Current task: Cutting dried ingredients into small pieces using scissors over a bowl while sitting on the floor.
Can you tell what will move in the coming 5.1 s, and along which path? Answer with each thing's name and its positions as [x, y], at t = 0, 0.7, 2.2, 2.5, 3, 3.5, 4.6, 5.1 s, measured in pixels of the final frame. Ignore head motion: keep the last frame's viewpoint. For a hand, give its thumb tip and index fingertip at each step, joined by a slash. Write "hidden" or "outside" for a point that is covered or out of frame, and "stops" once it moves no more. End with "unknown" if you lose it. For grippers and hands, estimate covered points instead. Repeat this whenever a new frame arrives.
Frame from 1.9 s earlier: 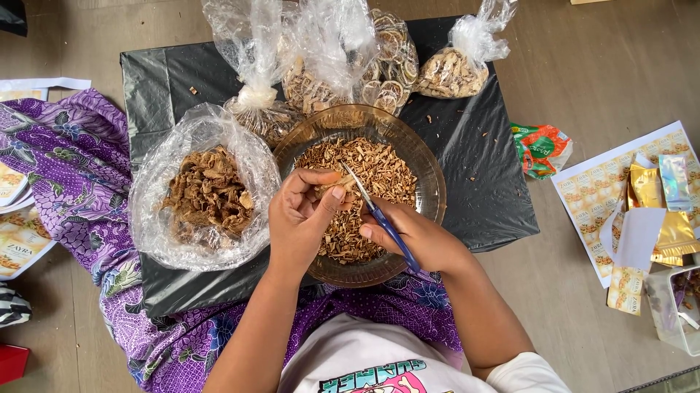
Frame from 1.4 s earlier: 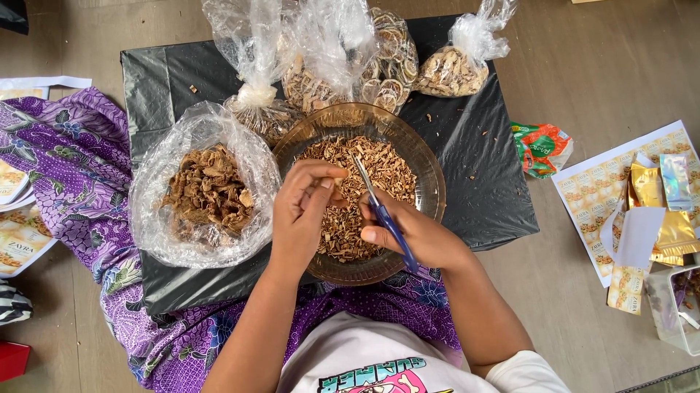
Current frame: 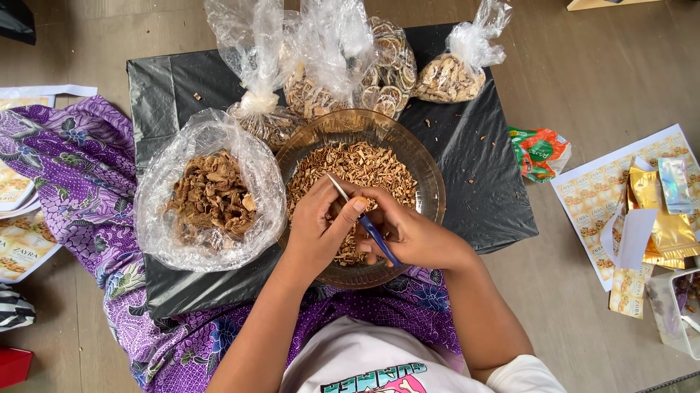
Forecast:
blue-handled scissors: [364, 221] [375, 221] stops
left hand: [360, 198]/[361, 201] [364, 198]/[372, 202] [336, 186]/[326, 164] [333, 184]/[321, 164] [333, 183]/[318, 161] [333, 183]/[320, 161] [328, 179]/[326, 162] [325, 181]/[320, 154]
right hand: [360, 248]/[349, 194] [371, 248]/[363, 223] [368, 230]/[373, 231] [368, 236]/[367, 234] [365, 231]/[366, 229] [364, 240]/[363, 231] [367, 232]/[360, 223] [362, 241]/[360, 225]

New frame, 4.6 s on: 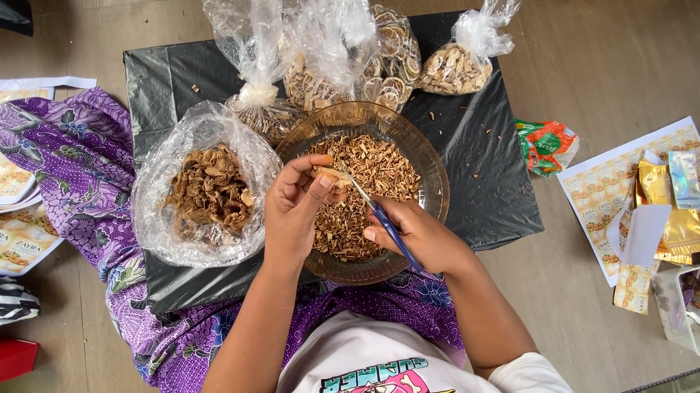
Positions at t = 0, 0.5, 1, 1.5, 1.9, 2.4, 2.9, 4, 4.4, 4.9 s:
tan dried root slice: [335, 175] [334, 176] [333, 175] [333, 175] [330, 174] [350, 180] [346, 178] [343, 178] stops
left hand: [329, 176]/[328, 158] [327, 178]/[322, 151] [329, 178]/[320, 142] [327, 175]/[320, 142] [320, 173]/[321, 157] [349, 193]/[335, 186] [346, 191]/[331, 186] [339, 190]/[328, 185] [336, 187]/[325, 182] [334, 186]/[329, 177]
right hand: [369, 230]/[362, 220] [364, 239]/[362, 223] [363, 233]/[365, 228] [363, 233]/[364, 230] [362, 239]/[361, 228] [369, 235]/[359, 218] [371, 224]/[363, 218] [363, 225]/[360, 223] [364, 227]/[362, 228] [361, 243]/[358, 217]

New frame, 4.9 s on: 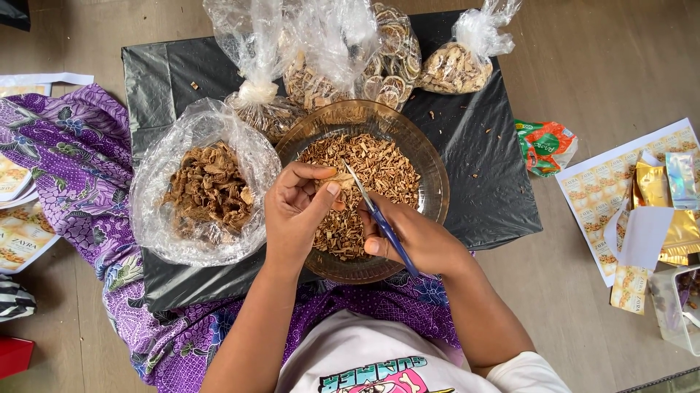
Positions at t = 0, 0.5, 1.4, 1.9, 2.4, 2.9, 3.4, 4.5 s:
right hand: [361, 243]/[358, 217] [366, 231]/[364, 212] [361, 247]/[357, 212] [368, 230]/[360, 215] [368, 228]/[361, 216] [353, 242]/[362, 197] [360, 239]/[359, 217] [365, 227]/[361, 216]

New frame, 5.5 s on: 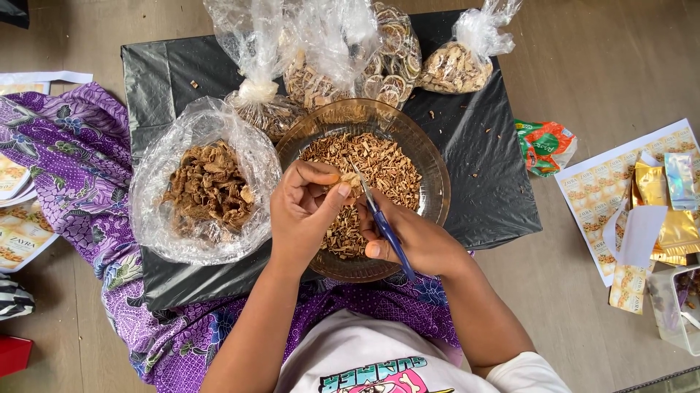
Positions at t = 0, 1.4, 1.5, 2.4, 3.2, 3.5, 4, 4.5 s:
tan dried root slice: [349, 179] [347, 179] [347, 178] [343, 175] [334, 171] [335, 173] stops
left hand: [344, 186]/[332, 181] [341, 188]/[331, 182] [343, 186]/[332, 180] [339, 183]/[329, 178] [332, 174]/[333, 157] [328, 172]/[318, 154] [331, 173]/[326, 160] [329, 176]/[325, 164]
right hand: [363, 247]/[359, 220] [361, 245]/[361, 223] [365, 228]/[363, 219] [364, 233]/[366, 232] [361, 228]/[360, 218] [361, 231]/[363, 214] [359, 241]/[362, 220] [361, 243]/[364, 222]

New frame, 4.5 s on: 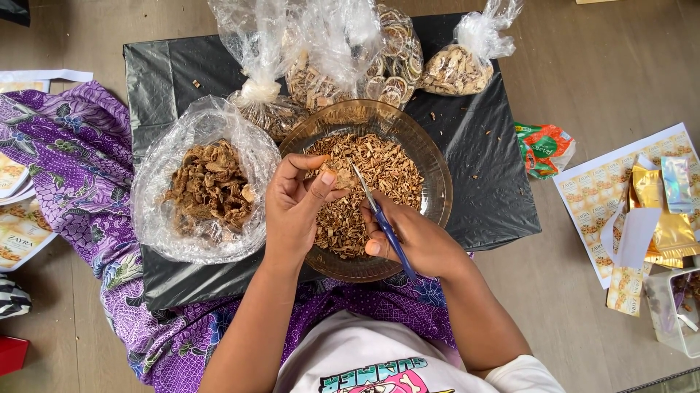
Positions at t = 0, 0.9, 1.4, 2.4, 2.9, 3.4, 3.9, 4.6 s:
tan dried root slice: [339, 174] [340, 171] [346, 176] [334, 177] [321, 168] [349, 181] stops
left hand: [329, 175]/[324, 163] [325, 173]/[317, 164] [336, 182]/[326, 175] [344, 184]/[329, 170] [330, 176]/[319, 151] [355, 195]/[340, 175] [348, 190]/[335, 172] [351, 189]/[342, 172]
right hand: [361, 242]/[363, 222] [363, 235]/[363, 225] [369, 226]/[368, 224] [355, 234]/[364, 210] [352, 250]/[366, 203] [357, 242]/[368, 204] [356, 237]/[365, 205] [360, 228]/[366, 200]

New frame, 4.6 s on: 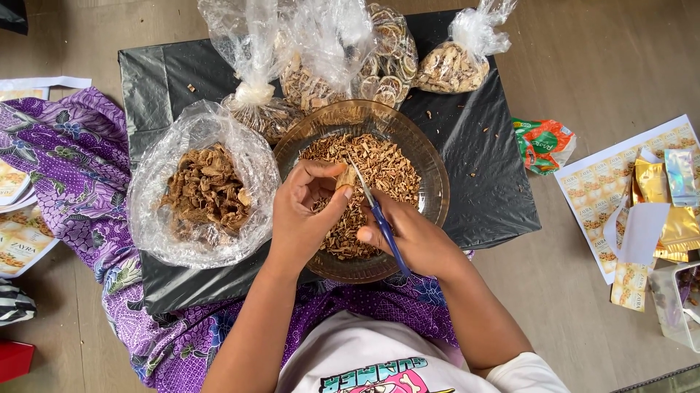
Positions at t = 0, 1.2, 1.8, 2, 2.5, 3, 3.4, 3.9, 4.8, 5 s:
tan dried root slice: [346, 178] [343, 177] [352, 186] [351, 185] [349, 186] [350, 184] [347, 179] [356, 186] [355, 190] [351, 185]
left hand: [350, 189]/[341, 172] [346, 189]/[338, 176] [354, 197]/[349, 183] [352, 196]/[345, 181] [351, 196]/[346, 183] [352, 194]/[345, 180] [347, 189]/[343, 177] [353, 190]/[355, 175] [349, 196]/[350, 184] [351, 192]/[352, 177]
right hand: [358, 228]/[365, 200] [364, 228]/[365, 202] [360, 250]/[360, 203] [371, 229]/[366, 215] [362, 249]/[359, 218] [367, 228]/[361, 220] [366, 232]/[362, 224] [369, 248]/[356, 218] [361, 242]/[359, 220] [371, 229]/[363, 221]

